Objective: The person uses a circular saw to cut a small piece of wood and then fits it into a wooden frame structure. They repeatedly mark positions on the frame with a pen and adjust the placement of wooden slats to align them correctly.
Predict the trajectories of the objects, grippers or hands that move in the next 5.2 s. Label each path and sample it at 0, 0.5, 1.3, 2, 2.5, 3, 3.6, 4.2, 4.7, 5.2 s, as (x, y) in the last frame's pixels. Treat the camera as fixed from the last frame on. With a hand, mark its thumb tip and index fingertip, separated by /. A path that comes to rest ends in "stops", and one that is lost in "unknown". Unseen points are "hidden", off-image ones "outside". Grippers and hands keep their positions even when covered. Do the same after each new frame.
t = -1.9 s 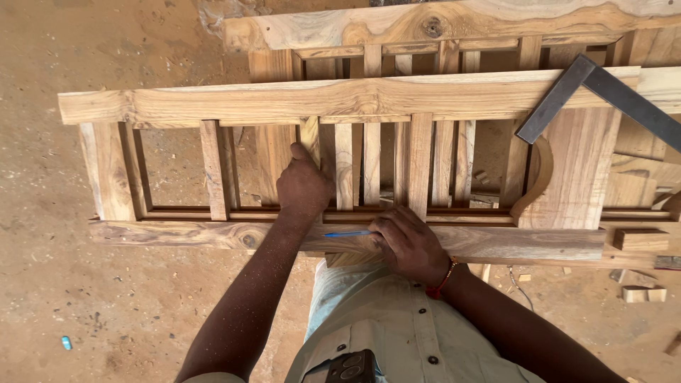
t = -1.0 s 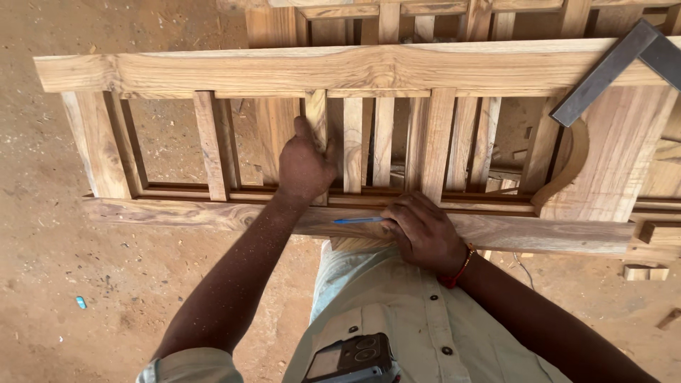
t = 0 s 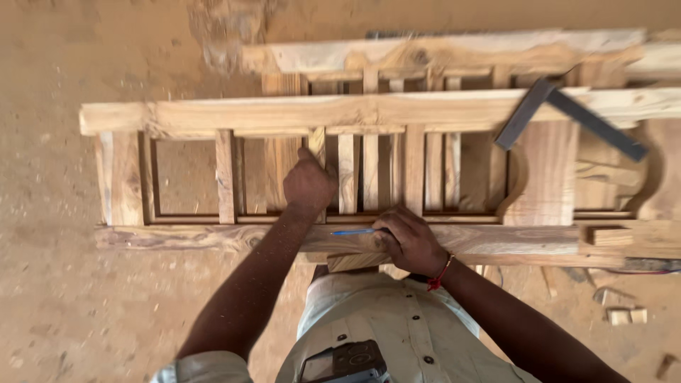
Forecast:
blue pen: (355, 232) (462, 222) (420, 255) (432, 257) (426, 267) (445, 256) (330, 254) (337, 253) (333, 238) (340, 237)
yellowish wooden slat: (318, 168) (298, 161) (312, 168) (315, 161) (316, 166) (306, 163) (314, 177) stops
left hand: (327, 168)/(309, 161) (307, 166)/(289, 154) (319, 182)/(300, 164) (321, 181)/(303, 161) (323, 179)/(304, 159) (316, 176)/(296, 160) (301, 180)/(311, 174) stops
right hand: (378, 232)/(378, 227) (474, 250)/(461, 212) (395, 238)/(391, 231) (401, 243)/(396, 238) (403, 249)/(401, 243) (413, 244)/(412, 241) (311, 240)/(307, 234) (319, 240)/(313, 235) (315, 222)/(313, 221) (317, 218)/(314, 219)

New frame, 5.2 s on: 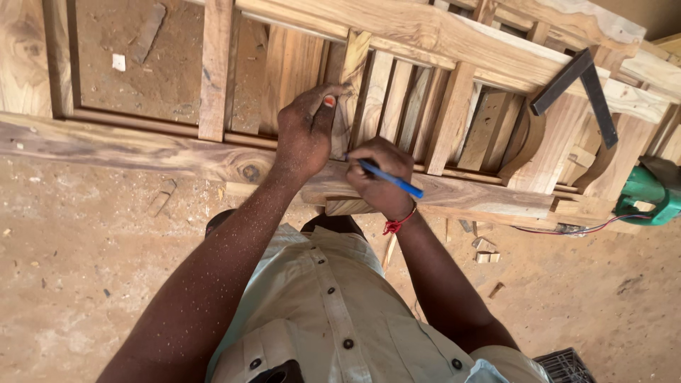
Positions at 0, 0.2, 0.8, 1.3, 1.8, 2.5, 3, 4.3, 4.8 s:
blue pen: (384, 177) (383, 182) (294, 202) (299, 198) (315, 188) (302, 173) (358, 171) (587, 29) (613, 98)
wooden frame with curved panel: (332, 96) (332, 96) (332, 96) (332, 96) (332, 96) (332, 96) (332, 96) (332, 96) (415, 72)
metal try square: (586, 67) (586, 67) (586, 67) (586, 67) (586, 67) (586, 67) (586, 67) outside (661, 66)
yellowish wooden slat: (349, 91) (348, 93) (511, 51) stops
left hand: (329, 95)/(341, 86) (328, 99)/(341, 88) (186, 110)/(192, 109) (200, 112)/(198, 111) (204, 112)/(203, 111) (206, 111)/(203, 108) (211, 125)/(204, 117) (400, 169)/(400, 139) (425, 168)/(430, 122)
right hand: (349, 153)/(348, 154) (352, 161)/(350, 160) (264, 184)/(258, 175) (270, 180)/(267, 177) (274, 171)/(270, 167) (271, 158)/(267, 156) (318, 156)/(316, 150) (576, 14)/(608, 3) (620, 84)/(636, 77)

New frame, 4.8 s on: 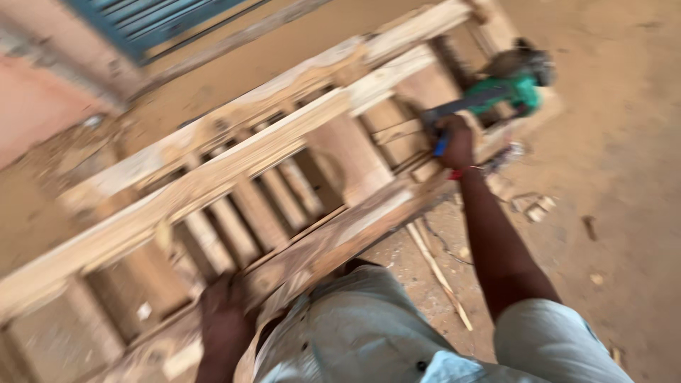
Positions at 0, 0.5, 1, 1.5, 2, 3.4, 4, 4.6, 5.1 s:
blue pen: (439, 145) (380, 217) (294, 182) (329, 224) (306, 220) (292, 192) (302, 205) (264, 199) (268, 190)
wooden frame with curved panel: (197, 250) (180, 247) (132, 257) (160, 220) (156, 225) (160, 219) (165, 225) (156, 230) (158, 228)
metal try square: (442, 113) (423, 171) stops
light brown wooden slat: (261, 213) (261, 213) (261, 213) (261, 213) (261, 213) (262, 186) (252, 200) stops
left hand: (261, 306)/(239, 272) (231, 305)/(228, 259) (190, 257)/(198, 214) (245, 166)/(232, 131) (243, 160)/(232, 121) (245, 219)/(243, 207) (212, 159)/(219, 152) (206, 153)/(222, 148) (208, 148)/(227, 149)
right hand: (436, 133)/(443, 122) (351, 205)/(351, 202) (281, 195)/(257, 156) (303, 209)/(302, 208) (295, 221)/(288, 211) (273, 193)/(275, 178) (288, 198)/(277, 189) (257, 199)/(242, 184) (261, 190)/(249, 179)

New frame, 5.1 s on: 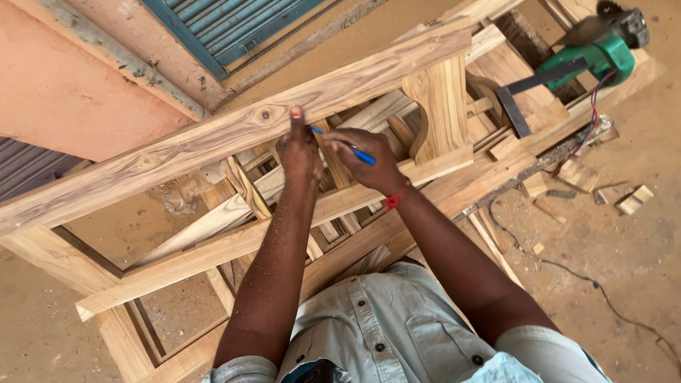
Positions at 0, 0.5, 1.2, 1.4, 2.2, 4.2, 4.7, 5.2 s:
blue pen: (345, 146) (375, 190) (366, 194) (399, 175) (387, 167) (434, 169) (299, 283) (282, 242)
wooden frame with curved panel: (250, 183) (252, 183) (251, 181) (247, 181) (259, 184) (236, 179) (244, 177) (247, 176)
light brown wooden slat: (332, 156) (332, 156) (332, 156) (332, 156) (362, 152) hidden hidden hidden
left hand: (294, 113)/(306, 120) (298, 113)/(299, 113) (305, 114)/(303, 113) (305, 118)/(290, 120) (302, 157)/(303, 144) (175, 176)/(195, 162) (190, 164)/(204, 136) (211, 150)/(232, 133)
right hand: (339, 146)/(330, 136) (368, 191)/(358, 182) (358, 198)/(351, 193) (388, 176)/(381, 168) (377, 158)/(384, 144) (398, 173)/(391, 164) (288, 285)/(281, 271) (270, 242)/(267, 231)

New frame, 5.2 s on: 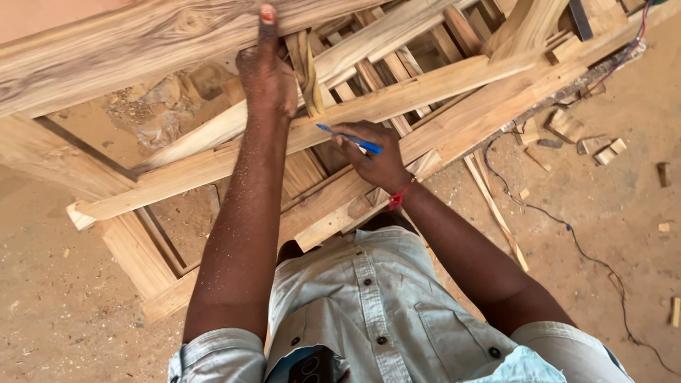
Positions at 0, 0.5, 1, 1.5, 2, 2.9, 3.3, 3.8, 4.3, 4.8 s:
blue pen: (351, 139) (340, 127) (334, 77) (345, 58) (427, 96) (347, 128) (343, 149) (481, 185) (469, 280) (453, 266)
wooden frame with curved panel: (298, 74) (293, 69) (292, 69) (295, 64) (296, 66) (309, 155) (304, 147) (308, 137) (248, 166) (248, 166)
yellowish wooden slat: (305, 74) (305, 74) (305, 74) (305, 74) (305, 74) (344, 121) (342, 116) (442, 157) hidden hidden
left hand: (269, 31)/(274, 25) (266, 24)/(271, 13) (250, 12)/(271, 8) (250, 10)/(267, 4) (272, 42)/(283, 29) (339, 205)/(331, 184) (351, 200)/(352, 193) (363, 178)/(362, 174) (392, 254)/(390, 253) (210, 346)/(213, 344)
right hand: (339, 140)/(334, 128) (335, 127)/(329, 120) (322, 82)/(315, 65) (335, 56)/(325, 41) (420, 83)/(411, 83) (342, 156)/(348, 102) (350, 167)/(361, 129) (464, 214)/(470, 164) (455, 285)/(467, 274) (437, 269)/(440, 269)

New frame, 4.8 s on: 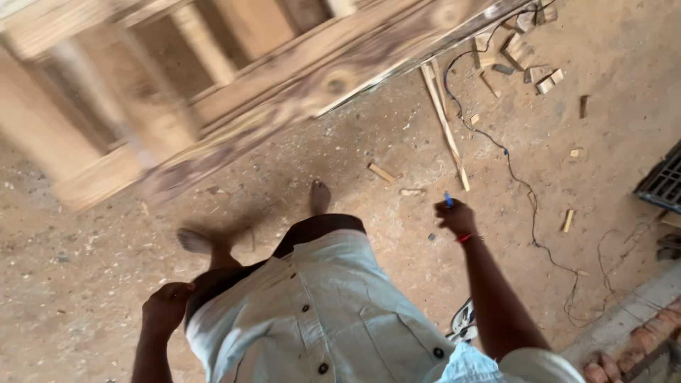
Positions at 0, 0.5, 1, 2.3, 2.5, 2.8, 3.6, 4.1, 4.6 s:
blue pen: (449, 200) (185, 199) (81, 75) (236, 38) (172, 51) (64, 93) (319, 190) (351, 97) (352, 117)
pinkish wooden slat: hidden hidden hidden (216, 28) (145, 3) (57, 26) (308, 119) (329, 51) (324, 79)
left hand: (189, 282)/(192, 281) (97, 287)/(97, 288) (46, 238)/(48, 236) (75, 151)/(75, 155) (22, 157)/(23, 160) outside (53, 142)/(65, 126) (294, 129)/(294, 105) (328, 98)/(318, 92)
right hand: (434, 203)/(436, 203) (185, 210)/(187, 202) (75, 86)/(89, 84) (220, 41)/(223, 38) (167, 35)/(170, 33) (62, 85)/(57, 78) (306, 191)/(322, 171) (346, 102)/(354, 85) (347, 123)/(348, 103)

